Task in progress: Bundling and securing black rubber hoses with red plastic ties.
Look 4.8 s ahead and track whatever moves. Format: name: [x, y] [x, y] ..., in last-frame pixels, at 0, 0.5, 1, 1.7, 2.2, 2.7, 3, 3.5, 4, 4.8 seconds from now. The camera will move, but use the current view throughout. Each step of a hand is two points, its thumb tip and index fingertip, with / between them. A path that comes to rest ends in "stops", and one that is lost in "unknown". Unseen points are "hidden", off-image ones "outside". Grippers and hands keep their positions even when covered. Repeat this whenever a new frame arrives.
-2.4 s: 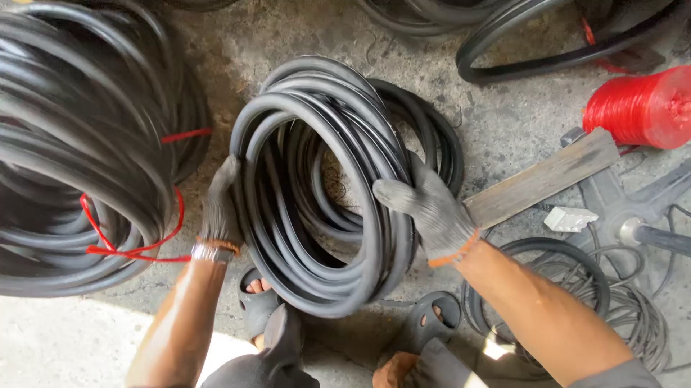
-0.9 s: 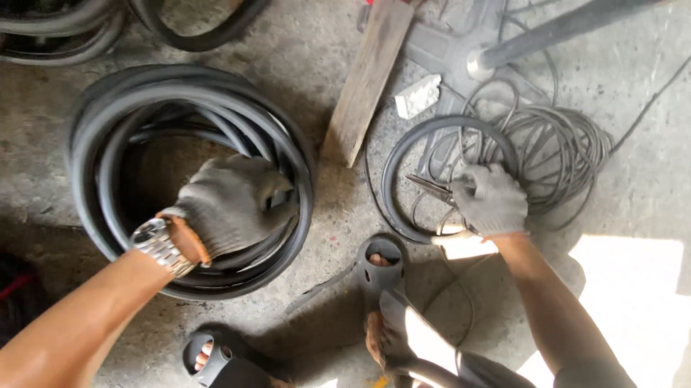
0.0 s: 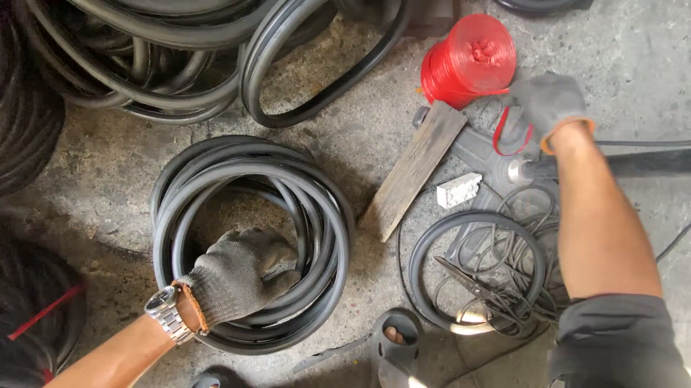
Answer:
red plastic tie strip: [505, 140] [425, 189] [397, 179] [394, 279] [410, 252] [400, 265] [364, 258] [368, 310] [343, 331] [358, 318]
left hand: [295, 280]/[298, 256] [404, 239]/[394, 183] [340, 247]/[349, 266] [362, 304]/[364, 287] [352, 266]/[350, 261] [363, 265]/[361, 255] [355, 261]/[349, 259] [375, 294]/[370, 269] [307, 284]/[306, 306] [325, 341]/[306, 330]
right hand: [513, 91]/[516, 110] [456, 150]/[440, 152] [549, 14]/[544, 24] [468, 230]/[485, 223] [476, 250]/[477, 240] [426, 299]/[434, 240] [379, 263]/[378, 253] [362, 287]/[376, 243] [409, 331]/[384, 294] outside/[341, 360]

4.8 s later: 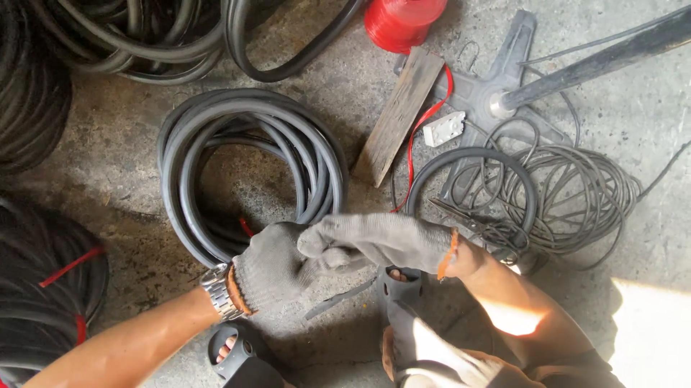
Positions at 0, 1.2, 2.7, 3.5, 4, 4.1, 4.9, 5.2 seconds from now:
red plastic tie strip: [397, 209] [397, 209] [397, 209] [344, 144] [384, 170] [388, 200] [369, 198] [370, 189]
gray work glove with orange cuff: hidden hidden [458, 186] [462, 130] stops
left hand: [326, 261]/[310, 258] [350, 236]/[345, 200] [247, 257]/[286, 244] [293, 194]/[289, 198] [318, 212]/[315, 216] [323, 214]/[321, 218] [317, 203]/[323, 213] [316, 201]/[326, 203]
right hand: [455, 255]/[324, 236] [402, 207]/[392, 195] [517, 182]/[503, 188] [451, 176]/[439, 197] [373, 228]/[375, 223] [365, 216]/[363, 210] [363, 195]/[359, 195] [349, 206]/[347, 204]

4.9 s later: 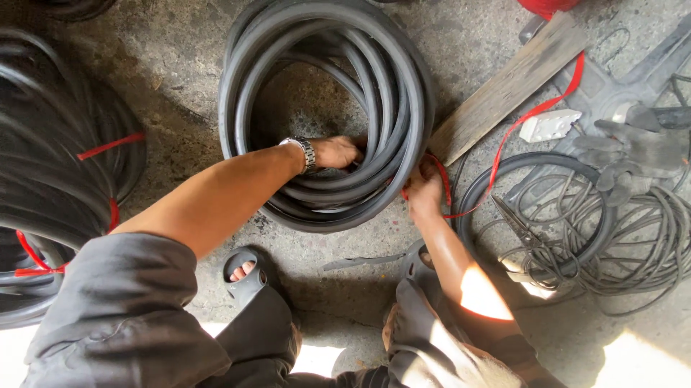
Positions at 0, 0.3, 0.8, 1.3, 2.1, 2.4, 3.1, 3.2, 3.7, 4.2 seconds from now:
coiled bundle of black rubber hoses: [326, 113] [326, 113] [325, 113] [325, 116] [339, 121] stops
red plastic tie strip: [441, 178] [446, 168] [413, 188] [454, 223] [434, 191] [441, 190] [418, 179] [451, 159] [434, 180] [451, 179]
left hand: [360, 151]/[360, 162] [357, 147]/[367, 153] [354, 157]/[367, 162] [353, 164]/[358, 168] [357, 167]/[339, 161] [375, 169]/[361, 174] [412, 189]/[404, 184] [415, 188]/[409, 186] [410, 188]/[416, 178] [416, 188]/[424, 184]
right hand: [411, 160]/[407, 158] [392, 166]/[390, 163] [417, 172]/[411, 182] [389, 181]/[390, 190] [440, 195]/[456, 200] [438, 192]/[452, 188] [420, 181]/[428, 174] [416, 179]/[424, 170] [433, 190]/[436, 184] [436, 177]/[434, 170]

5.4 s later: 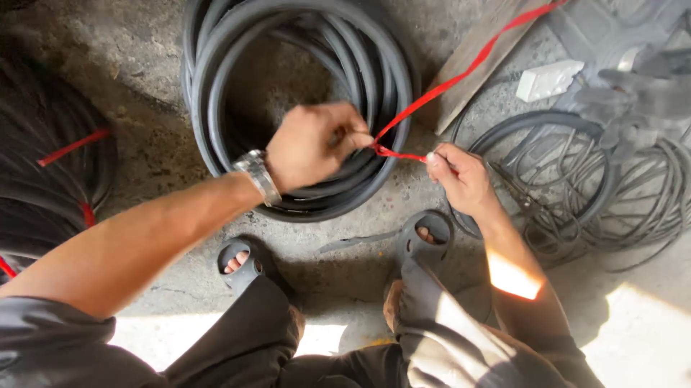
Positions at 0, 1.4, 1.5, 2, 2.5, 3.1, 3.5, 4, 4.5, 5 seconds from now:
red plastic tie strip: [387, 149] [413, 163] [415, 160] [403, 146] [398, 175] [403, 177] [450, 159] [410, 165] [407, 179] [426, 145]
black metal scissors: [525, 202] [525, 202] [525, 202] [525, 202] [525, 202] [525, 202] [525, 202] [525, 202] [525, 202] [544, 209]
left hand: [365, 141]/[351, 135] [396, 175]/[401, 170] [403, 170]/[411, 161] [411, 165]/[394, 168] [412, 139]/[405, 136] [388, 190]/[387, 177] [389, 191]/[396, 177] [382, 188]/[387, 174] [397, 181]/[399, 173] [417, 164]/[412, 154]
right hand: [431, 166]/[433, 177] [415, 172]/[406, 174] [427, 177]/[415, 183] [410, 167]/[416, 159] [404, 182]/[406, 167] [409, 175]/[405, 180] [412, 181]/[414, 183] [417, 171]/[423, 166] [413, 184]/[424, 183] [541, 238]/[567, 223]

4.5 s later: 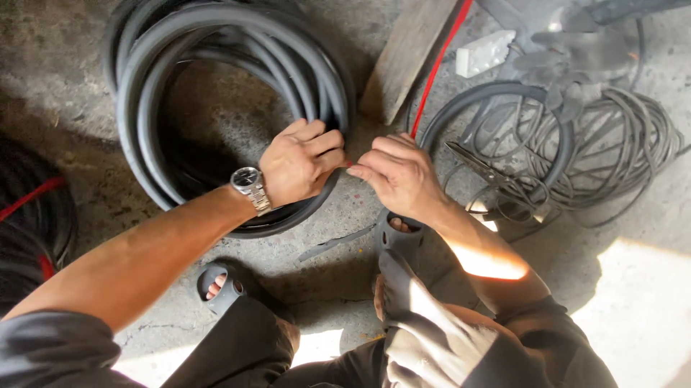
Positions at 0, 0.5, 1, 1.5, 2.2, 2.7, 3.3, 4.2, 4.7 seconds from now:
coiled bundle of black rubber hoses: [230, 113] [230, 113] [230, 113] [230, 113] [230, 113] [230, 113] [230, 113] [290, 96] [275, 102]
red plastic tie strip: [348, 165] [356, 127] [342, 114] [355, 76] [294, 173] [60, 107] [148, 163] [335, 23] [86, 121]
black metal scissors: [494, 177] [499, 167] [462, 195] [384, 161] [400, 201] [400, 201] hidden hidden hidden
left hand: [339, 169]/[339, 161] [352, 149]/[344, 140] [347, 130]/[347, 119] [355, 98]/[349, 100] outside outside [31, 203]/[40, 188] [103, 127]/[140, 138] [105, 129]/[109, 127]
right hand: [353, 169]/[365, 166] [502, 196]/[523, 176] [462, 208]/[488, 194] [393, 179]/[428, 174] outside [526, 59]/outside [163, 169]/[172, 165] [251, 115]/[258, 105] [224, 120]/[229, 108]

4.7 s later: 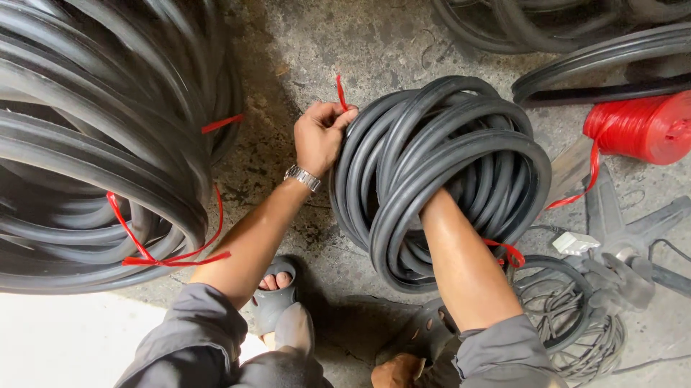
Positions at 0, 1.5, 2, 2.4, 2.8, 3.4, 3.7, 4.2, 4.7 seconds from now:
red plastic tie strip: [342, 97] [414, 156] [432, 176] [421, 177] [387, 146] [434, 135] [389, 148] [394, 173] [393, 168]
left hand: [352, 114]/[347, 111] [414, 176]/[400, 188] [398, 189]/[409, 184] [393, 189]/[410, 179] [373, 145]/[365, 143] [396, 167]/[391, 154] [398, 160]/[396, 162] [390, 138]/[391, 117] [376, 86]/[358, 114]
right hand: [396, 164]/[397, 157] [414, 188]/[428, 190] [427, 169]/[419, 141] [422, 178]/[426, 174] [421, 182]/[426, 187] [391, 158]/[412, 164] [403, 154]/[412, 140] [401, 177]/[398, 159] [401, 182]/[404, 176]

